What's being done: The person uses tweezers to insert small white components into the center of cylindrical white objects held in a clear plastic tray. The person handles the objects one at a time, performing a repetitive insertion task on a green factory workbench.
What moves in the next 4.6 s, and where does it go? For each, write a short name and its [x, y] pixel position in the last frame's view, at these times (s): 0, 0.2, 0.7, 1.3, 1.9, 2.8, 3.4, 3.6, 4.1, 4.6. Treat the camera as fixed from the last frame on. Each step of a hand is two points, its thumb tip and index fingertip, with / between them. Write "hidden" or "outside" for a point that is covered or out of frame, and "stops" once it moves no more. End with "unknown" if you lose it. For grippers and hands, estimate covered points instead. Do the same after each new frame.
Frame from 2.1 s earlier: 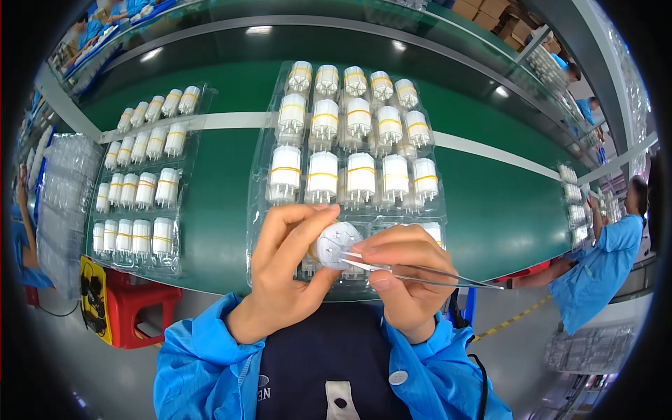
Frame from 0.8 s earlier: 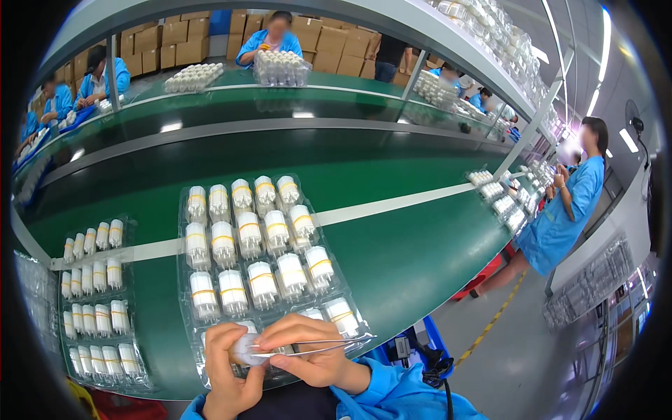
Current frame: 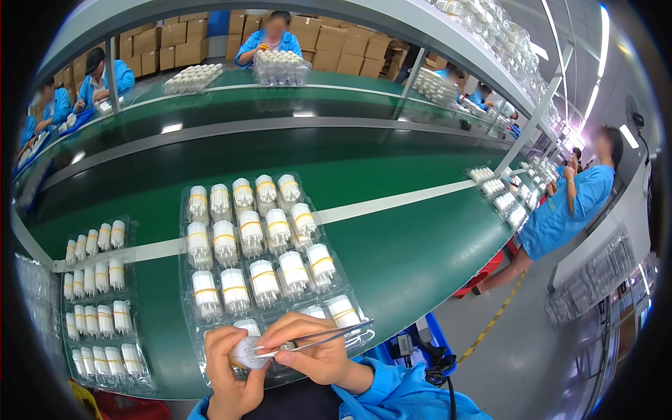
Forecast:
left hand: [263, 361]/[242, 336] [262, 360]/[241, 335] [266, 360]/[245, 331] [264, 359]/[245, 330] [263, 359]/[244, 327] [274, 371]/[255, 333] [276, 372]/[256, 336] [272, 370]/[255, 334] [261, 360]/[246, 332] [262, 359]/[243, 333]

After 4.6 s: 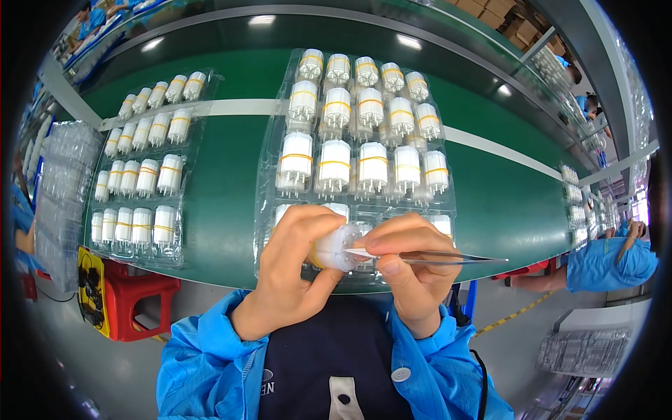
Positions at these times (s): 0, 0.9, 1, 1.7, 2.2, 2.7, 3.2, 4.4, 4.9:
left hand: [340, 260]/[342, 220] [341, 262]/[342, 214] [341, 262]/[342, 214] [337, 261]/[339, 213] [338, 263]/[345, 215] [347, 279]/[348, 223] [347, 279]/[347, 223] [343, 272]/[346, 225] [338, 269]/[341, 217]

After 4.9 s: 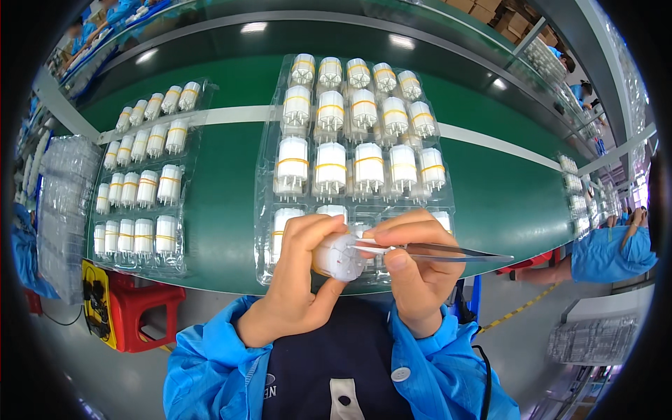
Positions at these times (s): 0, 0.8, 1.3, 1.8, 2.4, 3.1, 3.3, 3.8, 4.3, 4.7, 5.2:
metal tweezers with white tips: [430, 252] [420, 257] [419, 256] [418, 260] [420, 254] [421, 256] [421, 245] [428, 264] [418, 250] [416, 256] [414, 250]
left hand: [339, 270]/[337, 217] [326, 262]/[337, 218] [332, 255]/[335, 215] [326, 263]/[339, 215] unknown
right hand: [378, 255]/[377, 236] [366, 261]/[366, 243] [363, 258]/[364, 245] [356, 261]/[356, 246] [365, 258]/[365, 246] [367, 256]/[367, 245] [366, 249]/[366, 237] [377, 273]/[376, 249] [366, 255]/[366, 236] [366, 261]/[364, 243] [363, 255]/[362, 242]

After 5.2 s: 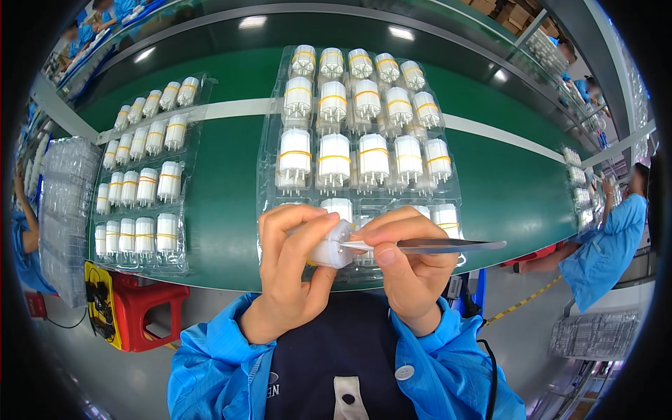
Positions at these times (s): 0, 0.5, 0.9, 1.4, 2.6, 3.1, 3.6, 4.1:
metal tweezers with white tips: [423, 246] [424, 240] [426, 255] [426, 250] [427, 244] [428, 248] [427, 261] [428, 255]
left hand: [332, 257]/[335, 218] [335, 259]/[339, 217] [330, 261]/[338, 218] [333, 258]/[338, 217] [341, 270]/[338, 225] [337, 266]/[341, 220] stops
right hand: [371, 251]/[369, 238] [375, 247]/[374, 237] [364, 252]/[363, 239] [363, 254]/[366, 243] [373, 249]/[373, 239] [363, 241]/[362, 233] [372, 265]/[371, 249] [372, 258]/[372, 239]

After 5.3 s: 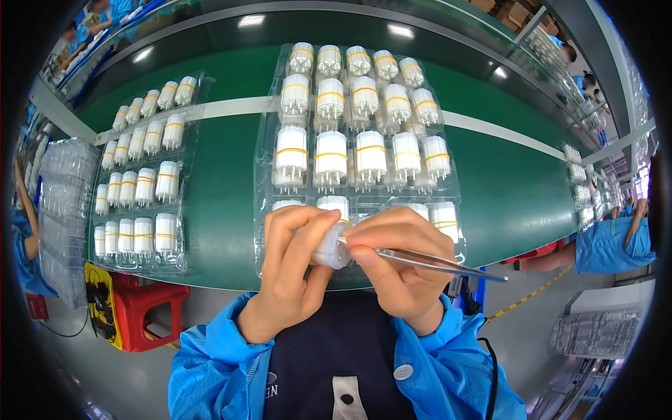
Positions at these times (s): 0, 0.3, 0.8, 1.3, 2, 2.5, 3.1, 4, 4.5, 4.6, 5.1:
white cylindrical bundle with yellow rubber band: [331, 245] [326, 251] [327, 250] [331, 250] [329, 256] stops
left hand: [328, 259]/[337, 216] [341, 267]/[333, 218] [344, 270]/[338, 218] [340, 266]/[339, 214] [342, 283]/[341, 218] [342, 282]/[341, 219] [339, 285]/[343, 225] [340, 277]/[330, 230] unknown
right hand: [356, 247]/[358, 234] [373, 258]/[372, 238] [352, 268]/[354, 251] [364, 266]/[364, 248] [360, 265]/[359, 248] [358, 263]/[356, 247] [353, 264]/[351, 251] [364, 264]/[364, 245] [359, 264]/[357, 249] [359, 263]/[357, 248] unknown

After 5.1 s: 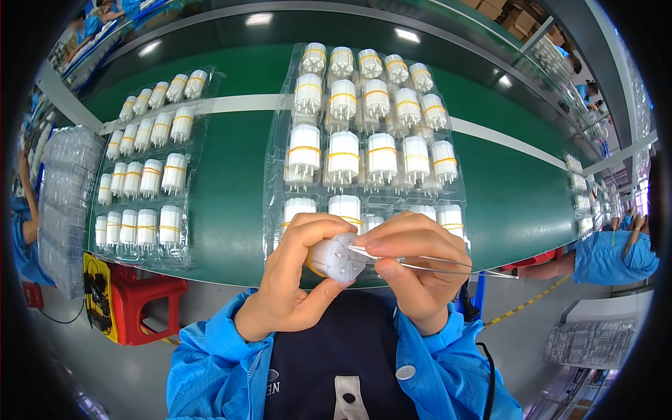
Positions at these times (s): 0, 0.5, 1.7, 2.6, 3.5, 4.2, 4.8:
metal tweezers with white tips: [433, 258] [433, 254] [445, 230] [511, 227] [511, 238] [460, 265] [456, 258]
white cylindrical bundle with yellow rubber band: [336, 257] [337, 257] [329, 252] [350, 230] [390, 219] stops
white cylindrical bundle with yellow rubber band: [422, 212] [422, 212] [422, 212] [422, 212] [415, 245] [371, 246] [368, 245]
left hand: [345, 279]/[341, 227] [345, 272]/[341, 229] [349, 283]/[330, 217] [374, 255]/[369, 212] [413, 274]/[416, 219] [361, 256]/[383, 214] [359, 255]/[383, 210]

